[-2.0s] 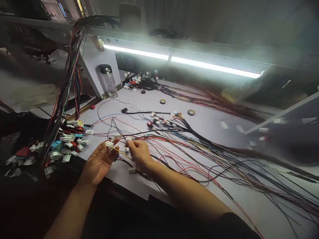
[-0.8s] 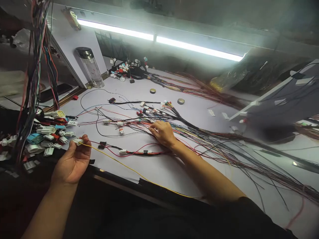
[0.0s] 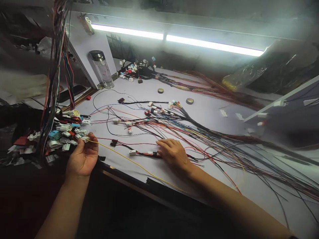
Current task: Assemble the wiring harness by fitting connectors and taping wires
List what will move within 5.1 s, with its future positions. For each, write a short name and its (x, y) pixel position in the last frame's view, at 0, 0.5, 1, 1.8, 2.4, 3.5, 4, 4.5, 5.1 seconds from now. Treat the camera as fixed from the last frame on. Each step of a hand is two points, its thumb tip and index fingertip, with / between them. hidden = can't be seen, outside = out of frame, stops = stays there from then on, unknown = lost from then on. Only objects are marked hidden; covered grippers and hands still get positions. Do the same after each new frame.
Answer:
white connector with yellow wire: (85, 139) (89, 138) (98, 139) stops
taped red-black branch with white connectors: (149, 154) (153, 156) (152, 161) stops
left hand: (81, 140)/(84, 134) (87, 140)/(88, 137) (95, 141)/(99, 137) (95, 140)/(98, 136) (96, 143)/(99, 138) stops
right hand: (159, 151)/(156, 143) (166, 150)/(168, 154) (167, 140)/(165, 142) (136, 121)/(135, 118) (132, 119)/(133, 120) (134, 125)/(135, 127) (135, 124)/(137, 126) stops

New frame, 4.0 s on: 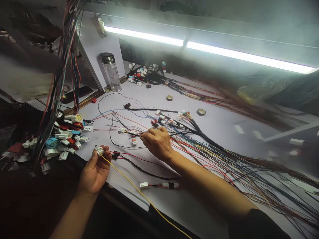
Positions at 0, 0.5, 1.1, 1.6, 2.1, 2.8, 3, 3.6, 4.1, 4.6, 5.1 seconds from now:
white connector with yellow wire: (99, 151) (100, 151) (100, 150) (100, 152) (106, 152) (109, 145) (110, 145) (115, 150) (115, 150) (118, 155) (119, 156)
red wire with terminal: (147, 161) (147, 161) (147, 161) (147, 161) (142, 185) (140, 176) (140, 191) (144, 198) (142, 199) (140, 196) (140, 199)
left hand: (96, 153)/(100, 148) (96, 153)/(101, 148) (97, 153)/(102, 148) (97, 154)/(101, 148) (105, 152)/(110, 149) (105, 146)/(110, 143) (105, 145)/(110, 142) (111, 149)/(115, 145) (111, 151)/(115, 146) (114, 155)/(118, 150) (116, 157)/(119, 152)
right hand: (142, 137)/(143, 139) (142, 136)/(144, 139) (142, 134)/(143, 137) (138, 133)/(141, 135) (106, 155)/(105, 151) (122, 144)/(120, 145) (118, 151)/(119, 155) (121, 151)/(123, 159) (123, 154)/(125, 160) (123, 156)/(123, 162) (124, 158)/(123, 161)

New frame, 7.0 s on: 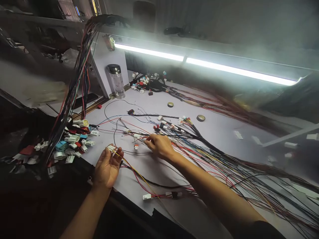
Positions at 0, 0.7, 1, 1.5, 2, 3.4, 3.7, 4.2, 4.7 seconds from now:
white connector with yellow wire: (112, 149) (105, 139) (100, 148) (95, 153) (99, 160) (100, 162) (103, 161) (105, 159) (97, 145)
red wire with terminal: (140, 183) (136, 176) (135, 181) (130, 193) (120, 194) (128, 194) (130, 196) (131, 196) (129, 184)
black wire with terminal: (145, 139) (144, 132) (146, 122) (99, 149) (120, 180) (133, 190) (139, 195) (134, 189) (134, 180)
left hand: (109, 147)/(112, 148) (102, 138)/(103, 141) (97, 148)/(99, 148) (92, 152)/(95, 151) (96, 158)/(103, 153) (95, 163)/(101, 156) (99, 163)/(103, 156) (102, 160)/(106, 155) (93, 144)/(97, 142)
right hand: (146, 141)/(147, 142) (164, 132)/(162, 137) (162, 142)/(160, 146) (136, 172)/(134, 174) (97, 145)/(101, 148) (113, 162)/(117, 173) (115, 161)/(120, 171) (120, 164)/(117, 160) (116, 149)/(117, 145)

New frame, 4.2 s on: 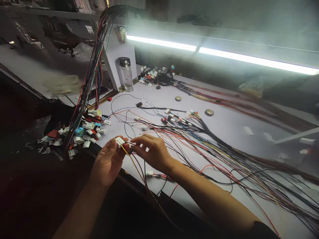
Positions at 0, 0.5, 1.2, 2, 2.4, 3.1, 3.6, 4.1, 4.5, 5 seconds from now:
white connector with yellow wire: (120, 141) (114, 128) (108, 127) (120, 134) (113, 143) (128, 128) (131, 113) stops
red wire with terminal: (143, 174) (141, 164) (141, 157) (146, 176) (139, 178) (143, 165) (144, 143) stops
black wire with terminal: (145, 169) (146, 161) (155, 167) (152, 176) (170, 173) (174, 169) (167, 145) (163, 146) (165, 138) (166, 136)
left hand: (118, 142)/(120, 138) (110, 127)/(113, 125) (104, 127)/(107, 126) (119, 131)/(122, 130) (109, 144)/(113, 141) (125, 128)/(128, 127) (129, 111)/(132, 111) (130, 111)/(132, 112) (131, 112)/(134, 114) (132, 113)/(134, 114)
right hand: (133, 147)/(130, 144) (130, 133)/(130, 130) (131, 138)/(134, 144) (130, 144)/(134, 155) (161, 141)/(164, 149) (162, 143)/(161, 150) (160, 124)/(158, 128) (157, 126)/(156, 129) (163, 117)/(162, 121) (165, 115)/(163, 118)

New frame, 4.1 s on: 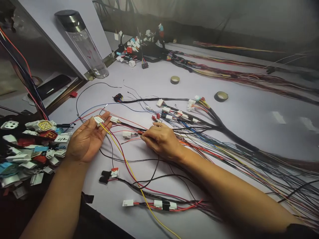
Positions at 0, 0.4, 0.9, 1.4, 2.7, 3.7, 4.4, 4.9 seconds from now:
white connector with yellow wire: (99, 121) (101, 122) (102, 123) (77, 128) outside (84, 232) outside outside
red wire with terminal: (126, 165) (125, 168) (124, 170) (118, 181) outside outside outside outside
black wire with terminal: (155, 173) (156, 167) (157, 166) (154, 198) outside outside outside outside
left hand: (97, 119)/(100, 119) (98, 121)/(103, 122) (99, 120)/(103, 122) (70, 124)/(73, 126) outside/(61, 222) outside/(86, 212) outside/(88, 219) outside/(60, 229)
right hand: (143, 138)/(143, 142) (150, 126)/(148, 131) (151, 123)/(150, 129) (133, 150)/(132, 157) outside outside outside outside

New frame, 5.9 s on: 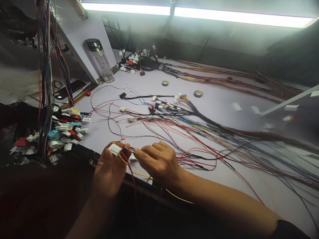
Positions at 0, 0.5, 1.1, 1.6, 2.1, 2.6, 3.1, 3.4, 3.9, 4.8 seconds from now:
white connector with yellow wire: (115, 149) (114, 151) (116, 147) (118, 143) (118, 151) (112, 152) (114, 143) (108, 145) outside (77, 143)
red wire with terminal: (135, 193) (134, 191) (136, 187) (136, 180) (133, 186) (130, 186) (134, 188) (131, 191) (90, 160) (117, 190)
black wire with terminal: (149, 179) (148, 178) (155, 172) (153, 170) (145, 167) (128, 148) (144, 170) (144, 175) (82, 137) (91, 143)
left hand: (109, 151)/(115, 145) (108, 154)/(113, 146) (112, 150)/(114, 141) (114, 143)/(117, 137) (114, 150)/(115, 142) (107, 155)/(110, 147) (109, 144)/(113, 137) (102, 147)/(109, 141) outside (72, 146)/(74, 141)
right hand: (140, 156)/(136, 153) (137, 154)/(135, 155) (132, 149)/(137, 160) (139, 132)/(140, 138) (132, 143)/(132, 151) (135, 152)/(130, 151) (131, 142)/(131, 152) (119, 146)/(122, 152) (91, 148)/(91, 149) (94, 143)/(97, 143)

